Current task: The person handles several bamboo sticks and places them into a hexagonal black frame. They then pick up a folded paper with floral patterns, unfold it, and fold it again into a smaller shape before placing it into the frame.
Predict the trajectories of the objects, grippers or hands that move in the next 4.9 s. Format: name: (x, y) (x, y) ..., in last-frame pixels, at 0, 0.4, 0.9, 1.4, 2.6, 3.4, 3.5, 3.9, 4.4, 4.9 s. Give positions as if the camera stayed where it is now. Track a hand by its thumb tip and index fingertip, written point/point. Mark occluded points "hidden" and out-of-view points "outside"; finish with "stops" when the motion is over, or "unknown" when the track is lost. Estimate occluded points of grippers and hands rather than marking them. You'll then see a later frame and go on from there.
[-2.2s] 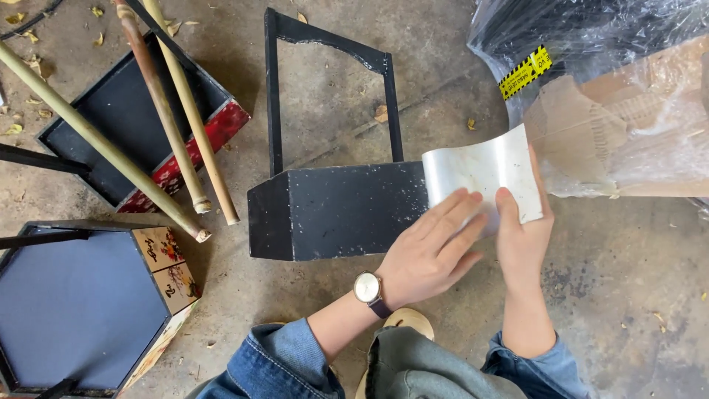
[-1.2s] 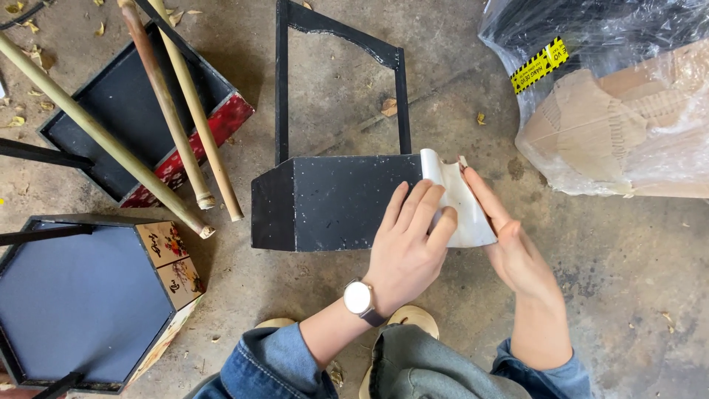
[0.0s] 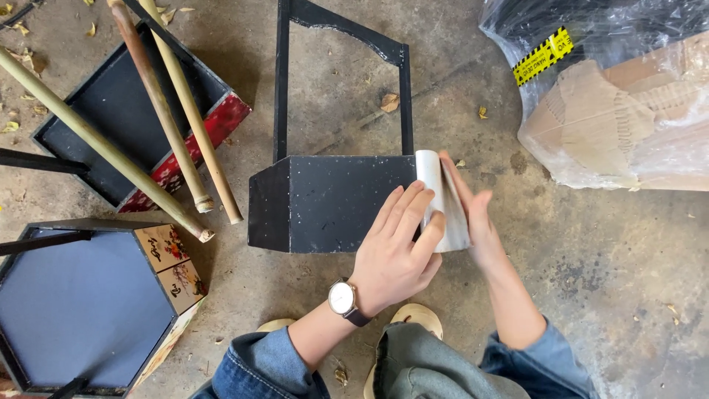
black hexagonal wooden box with handle: (346, 203) (348, 200) (352, 192) (354, 191) (349, 188) stops
floral printed paper: (443, 201) (432, 197) (483, 204) (470, 186) (443, 184) (463, 194) (466, 197) (472, 203) (467, 202) (449, 199)
left hand: (429, 241)/(442, 217) (435, 239)/(453, 211) (451, 245)/(484, 217) (450, 242)/(465, 219) (443, 242)/(452, 222) (442, 242)/(444, 223) (442, 243)/(447, 224) (447, 242)/(457, 223) (443, 245)/(451, 225) (441, 244)/(445, 226)
right hand: (491, 201)/(440, 157) (449, 199)/(444, 159) (490, 210)/(506, 162) (472, 212)/(506, 152) (493, 221)/(459, 166) (502, 212)/(496, 181) (493, 201)/(489, 179) (472, 206)/(492, 175) (475, 201)/(492, 163) (467, 202)/(462, 158)

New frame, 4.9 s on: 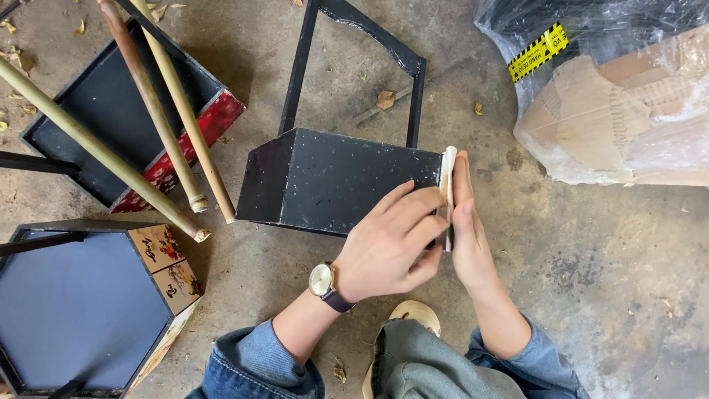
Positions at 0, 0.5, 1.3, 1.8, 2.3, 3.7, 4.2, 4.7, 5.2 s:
floral printed paper: (449, 197) (436, 198) (452, 208) (466, 206) (452, 207) (447, 214) (449, 216) (442, 213) (431, 217)
left hand: (441, 242)/(444, 224) (412, 220)/(421, 209) (413, 212)/(424, 200) (459, 243)/(471, 196) (443, 245)/(456, 194) (424, 224)/(438, 197) (427, 225)/(443, 205) (429, 224)/(439, 205) (418, 217)/(431, 196)
right hand: (467, 200)/(461, 155) (443, 210)/(449, 161) (523, 239)/(490, 190) (503, 232)/(483, 188) (470, 226)/(472, 178) (441, 189)/(459, 168) (478, 201)/(482, 181) (447, 215)/(469, 173) (430, 209)/(439, 175)

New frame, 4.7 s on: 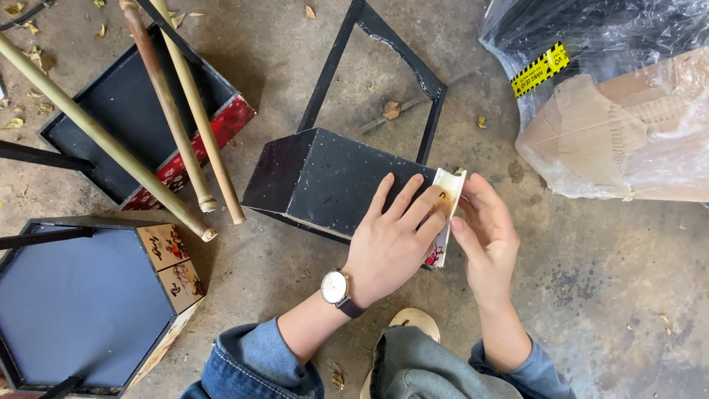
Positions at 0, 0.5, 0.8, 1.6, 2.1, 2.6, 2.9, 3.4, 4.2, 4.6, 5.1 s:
black hexagonal wooden box with handle: (349, 185) (345, 185) (343, 184) (343, 183) (347, 182) (343, 187) (333, 181) stops
floral printed paper: (445, 217) (435, 220) (428, 220) (430, 222) (451, 210) (450, 210) (439, 231) (437, 234) (428, 230) (433, 223) (419, 218)
left hand: (432, 227)/(442, 209) (422, 220)/(436, 200) (416, 218)/(431, 201) (418, 214)/(429, 199) (451, 234)/(453, 214) (459, 257)/(467, 233) (438, 239)/(441, 195) (461, 217)/(442, 213) (451, 221)/(424, 213) (450, 220)/(433, 213) (424, 223)/(415, 217)
right hand: (451, 219)/(472, 179) (434, 213)/(443, 181) (426, 216)/(434, 183) (447, 209)/(447, 167) (444, 204)/(460, 165) (433, 207)/(442, 164) (433, 205)/(444, 166) (452, 267)/(462, 234) (430, 211)/(446, 173) (426, 211)/(442, 173) (431, 212)/(449, 176)

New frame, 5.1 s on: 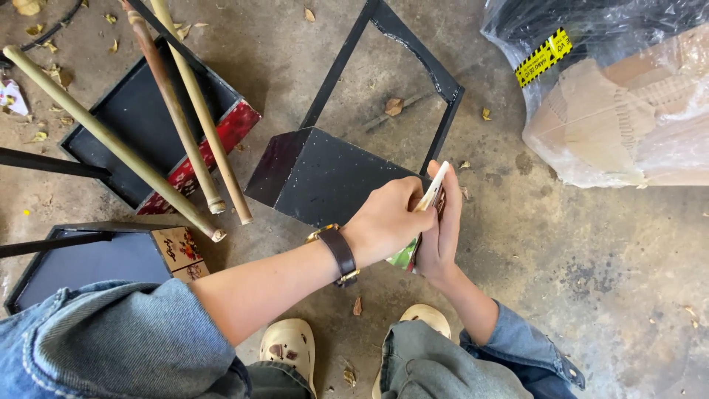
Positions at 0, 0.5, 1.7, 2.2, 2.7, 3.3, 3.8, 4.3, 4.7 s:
black hexagonal wooden box with handle: (338, 183) (338, 177) (328, 194) (328, 193) (329, 182) (342, 184) (298, 196) stops
floral printed paper: (422, 215) (426, 209) (411, 239) (418, 209) (450, 184) (371, 145) (423, 140) (398, 126) (408, 149)
left hand: (426, 219)/(418, 214) (426, 215)/(420, 198) (425, 197)/(419, 198) (419, 173)/(414, 176) (412, 148)/(409, 152) (315, 118)/(314, 120) (379, 125)/(373, 119) (393, 124)/(399, 138) (396, 127)/(401, 127)
right hand: (434, 208)/(451, 171) (433, 212)/(451, 177) (410, 232)/(432, 197) (394, 279)/(432, 157) (389, 227)/(417, 195) (422, 164)/(416, 153) (419, 190)/(447, 140) (420, 142)/(418, 142) (384, 182)/(449, 152)

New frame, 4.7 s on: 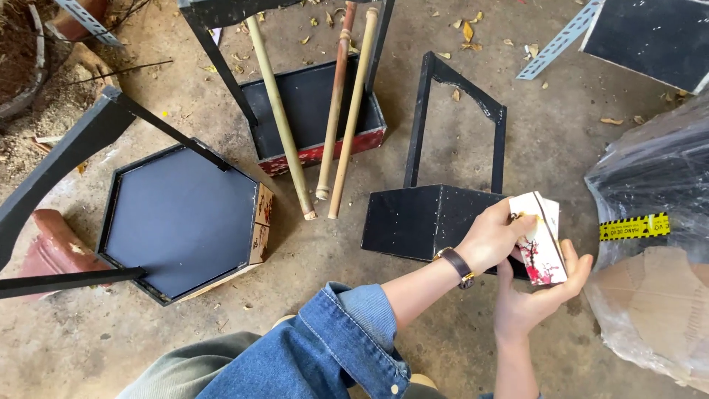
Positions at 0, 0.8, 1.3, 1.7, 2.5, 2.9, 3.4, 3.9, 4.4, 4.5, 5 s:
floral printed paper: (539, 237) (529, 237) (544, 246) (512, 233) (498, 232) (497, 235) (496, 235) (502, 238) (502, 242) (502, 241) (500, 236)
left hand: (535, 216)/(531, 218) (525, 209)/(522, 231) (536, 237)/(520, 242) (472, 222)/(463, 224) (447, 215)/(445, 221) (447, 216)/(443, 221) (438, 188)/(434, 181) (457, 192)/(450, 189) stops
right hand: (508, 251)/(590, 257) (563, 261)/(559, 244) (540, 263)/(568, 245) (530, 261)/(523, 232) (483, 226)/(524, 196) (437, 234)/(475, 190) (405, 252)/(447, 190) (407, 283)/(443, 221) (461, 306)/(504, 256) (471, 307)/(515, 259) (494, 278)/(536, 241)

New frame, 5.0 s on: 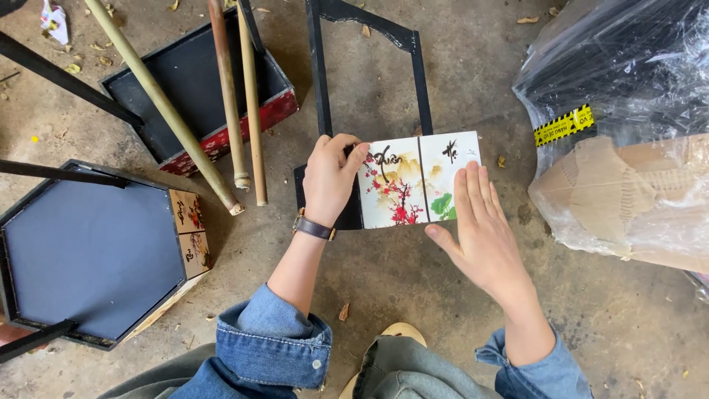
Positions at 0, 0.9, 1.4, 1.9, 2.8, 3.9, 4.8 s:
black hexagonal wooden box with handle: (358, 190) (358, 190) (358, 190) (358, 190) (358, 190) (358, 190) (400, 265)
floral printed paper: (422, 180) (422, 181) (421, 183) (421, 180) (422, 179) (425, 187) (426, 330)
left hand: (364, 144)/(360, 144) (358, 144)/(360, 147) (357, 143)/(360, 147) (354, 141)/(358, 146) (355, 142)/(360, 148) (361, 150)/(363, 153) (371, 136)/(362, 159)
right hand: (423, 227)/(461, 174) (343, 219)/(371, 149) (414, 207)/(458, 155) (399, 236)/(442, 177) (346, 259)/(373, 182) (359, 261)/(391, 184) (527, 181)/(532, 167)

